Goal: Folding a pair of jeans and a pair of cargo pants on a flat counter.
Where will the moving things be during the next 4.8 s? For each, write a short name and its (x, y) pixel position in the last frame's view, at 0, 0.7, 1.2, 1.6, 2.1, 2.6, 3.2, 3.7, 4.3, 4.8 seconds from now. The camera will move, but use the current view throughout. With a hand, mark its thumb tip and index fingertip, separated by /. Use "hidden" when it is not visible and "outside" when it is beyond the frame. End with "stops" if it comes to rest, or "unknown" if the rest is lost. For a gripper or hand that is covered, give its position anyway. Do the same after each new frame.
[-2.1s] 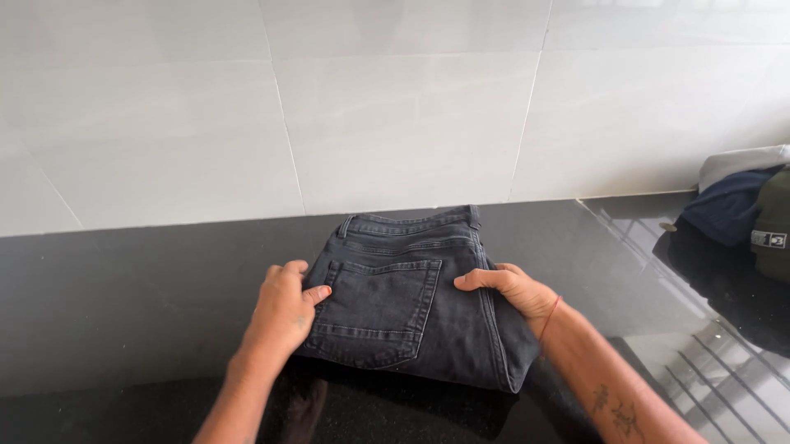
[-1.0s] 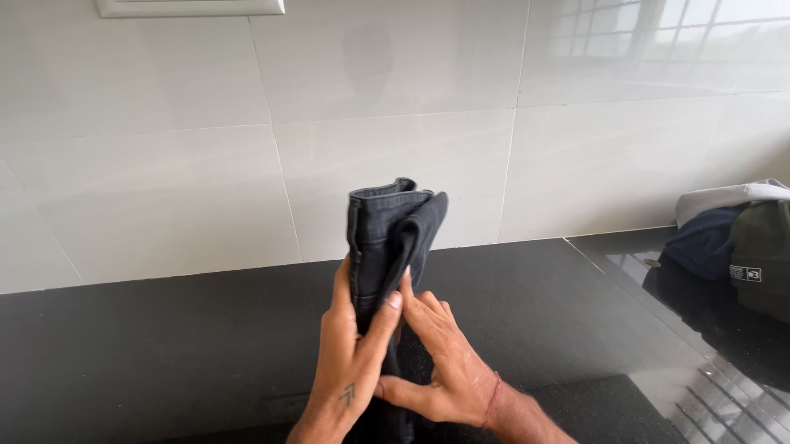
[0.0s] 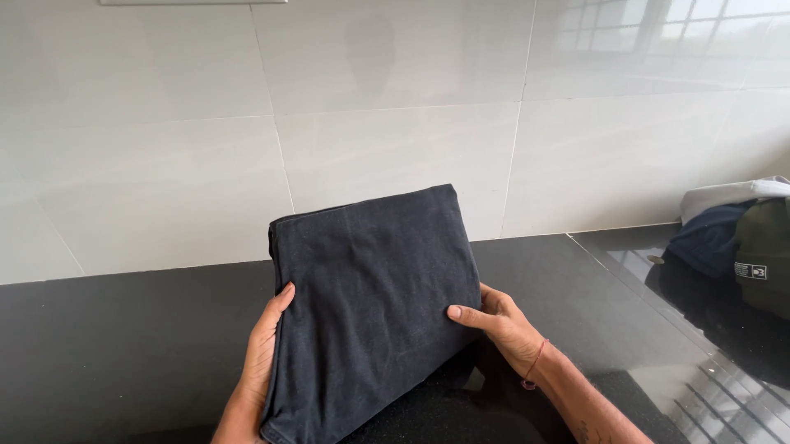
dark gray jeans: (368, 306) (377, 325) (386, 332) (385, 313) (381, 313) (389, 316) stops
left hand: (289, 285)/(318, 296) (294, 279)/(320, 300) (333, 368)/(292, 377) (305, 310)/(291, 346) (300, 319)/(295, 334) (326, 296)/(314, 314) (310, 290)/(307, 291) (403, 304)/(390, 272) (343, 295)/(309, 278) (380, 295)/(362, 267)
right hand: (452, 311)/(451, 286) (449, 295)/(466, 297) (455, 301)/(485, 335) (466, 287)/(484, 319) (465, 290)/(488, 327) (472, 301)/(479, 313) (466, 301)/(489, 332) (413, 294)/(420, 267) (438, 285)/(460, 262) (392, 290)/(390, 266)

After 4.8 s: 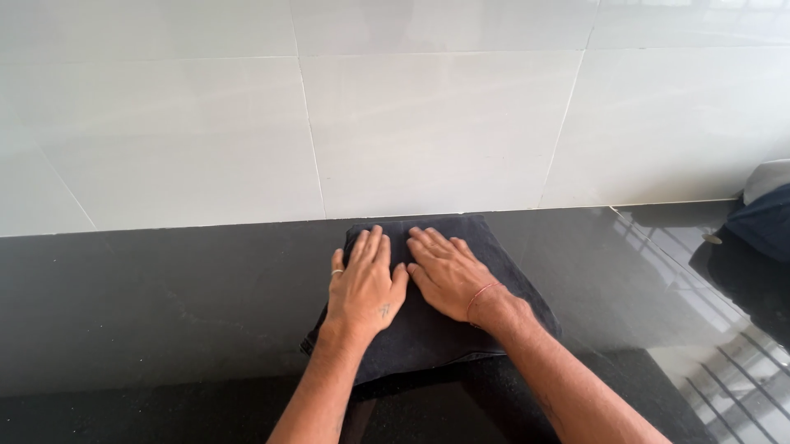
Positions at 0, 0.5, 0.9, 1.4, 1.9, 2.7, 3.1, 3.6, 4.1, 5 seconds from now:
dark gray jeans: (420, 302) (416, 300) (410, 297) (413, 298) (431, 290) (430, 283) (426, 283) (433, 290) (432, 292) (421, 297)
left hand: (401, 267)/(382, 236) (356, 245)/(338, 257) (356, 251)/(341, 265) (352, 254)/(332, 281) (340, 259)/(342, 274) (336, 308)/(320, 297) (324, 298)/(330, 302) (334, 310)/(321, 322) (332, 299)/(305, 333) (334, 289)/(319, 326)
right hand: (415, 263)/(412, 237) (399, 236)/(397, 224) (353, 223)/(346, 232) (350, 227)/(351, 231) (364, 258)/(355, 244) (347, 246)/(359, 226) (326, 348)/(337, 291) (327, 380)/(346, 360) (333, 387)/(347, 386) (392, 309)/(403, 268)

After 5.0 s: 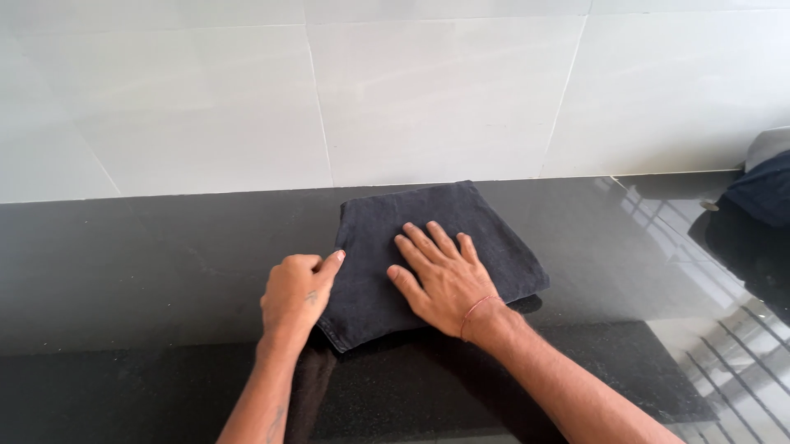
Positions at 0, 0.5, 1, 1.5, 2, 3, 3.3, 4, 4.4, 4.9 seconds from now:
dark gray jeans: (422, 261) (413, 261) (407, 261) (412, 261) (412, 261) (403, 262) (392, 264) (402, 201) (386, 183) (372, 232)
left hand: (339, 254)/(325, 289) (334, 257)/(305, 301) (331, 273)/(318, 282) (384, 259)/(364, 236) (419, 354)/(393, 259) (295, 263)/(292, 269) (443, 339)/(405, 246) (367, 237)/(360, 200) (324, 221)/(325, 220) (306, 243)/(297, 236)
right hand: (394, 273)/(406, 235) (469, 238)/(487, 214) (482, 233)/(503, 246) (482, 229)/(493, 228) (466, 248)/(475, 218) (478, 245)/(507, 255) (455, 254)/(457, 273) (458, 231)/(441, 222) (453, 232)/(441, 230) (431, 245)/(443, 212)

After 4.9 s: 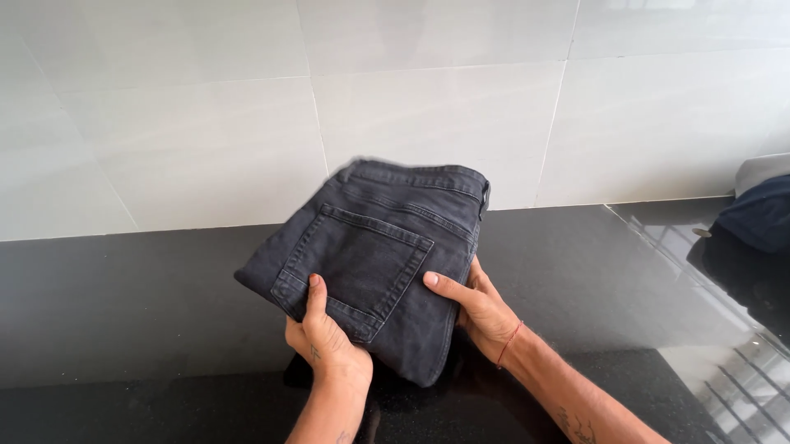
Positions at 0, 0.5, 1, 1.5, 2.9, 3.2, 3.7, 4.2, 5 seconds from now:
dark gray jeans: (377, 261) (404, 289) (400, 286) (411, 290) (394, 284) (397, 284) (245, 308) (175, 322) (169, 328)
left hand: (317, 272)/(308, 266) (324, 280)/(319, 288) (327, 301)/(296, 329) (339, 297)/(308, 341) (345, 278)/(297, 264) (322, 297)/(310, 316) (133, 306)/(123, 316) (47, 332)/(32, 333) (63, 330)/(40, 345)
right hand: (429, 272)/(441, 242) (450, 279)/(486, 269) (462, 274)/(487, 245) (480, 272)/(491, 254) (418, 266)/(448, 233) (436, 261)/(471, 267) (313, 295)/(335, 251) (264, 316)/(282, 285) (214, 350)/(257, 286)

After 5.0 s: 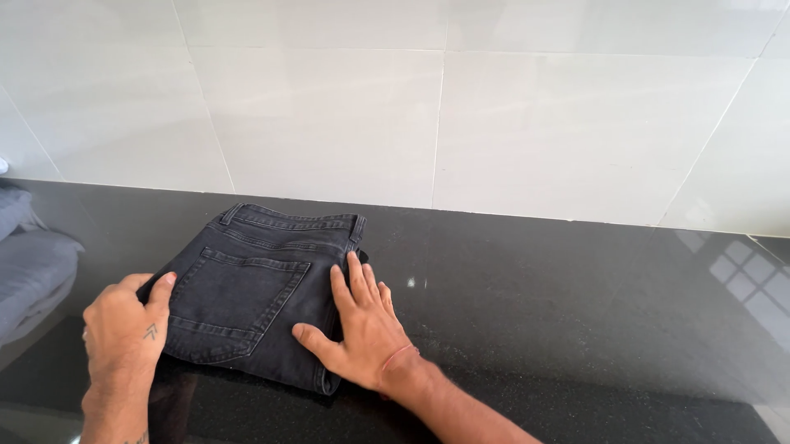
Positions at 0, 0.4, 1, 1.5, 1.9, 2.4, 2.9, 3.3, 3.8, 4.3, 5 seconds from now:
olive green cargo pants: outside outside outside outside outside outside outside outside outside outside (753, 314)
left hand: (173, 278)/(154, 287) (274, 289)/(240, 260) (314, 298)/(311, 270) (247, 303)/(212, 280) (317, 346)/(311, 305) (590, 263)/(577, 243) outside outside outside outside (629, 232)/(651, 227)
right hand: (301, 322)/(342, 264) (327, 319)/(339, 272) (328, 321)/(334, 272) (363, 309)/(331, 280) (364, 332)/(343, 332) (654, 274)/(646, 252) outside outside outside outside outside

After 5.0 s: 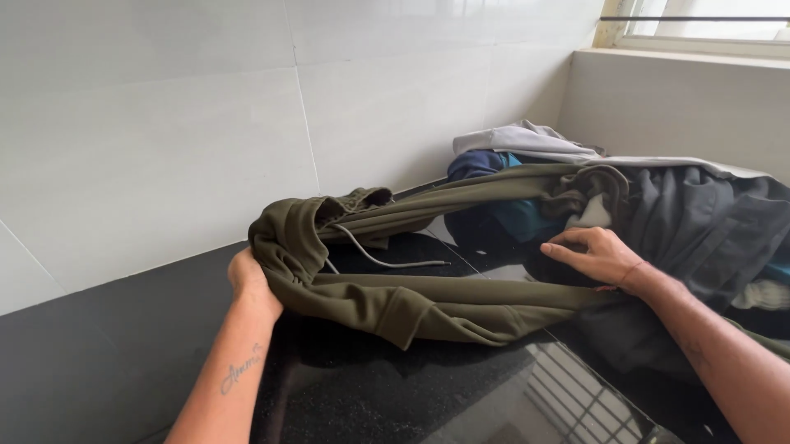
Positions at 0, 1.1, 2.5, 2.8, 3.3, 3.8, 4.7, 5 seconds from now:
olive green cargo pants: (364, 271) (398, 266) (406, 251) (387, 272) (286, 285) (216, 306) (188, 354) (215, 339)
left hand: (259, 243)/(278, 232) (480, 209)/(474, 203) (519, 205)/(504, 190) (408, 185)/(396, 180) (236, 233)/(211, 212) (111, 316)/(115, 287) (58, 379)/(91, 353) (56, 306)/(73, 291)
right hand: (546, 250)/(551, 247) (618, 312)/(607, 252) (596, 259)/(551, 200) (587, 251)/(548, 190) (572, 227)/(550, 184) (286, 234)/(313, 212) (342, 268)/(334, 261) (355, 233)/(347, 233)

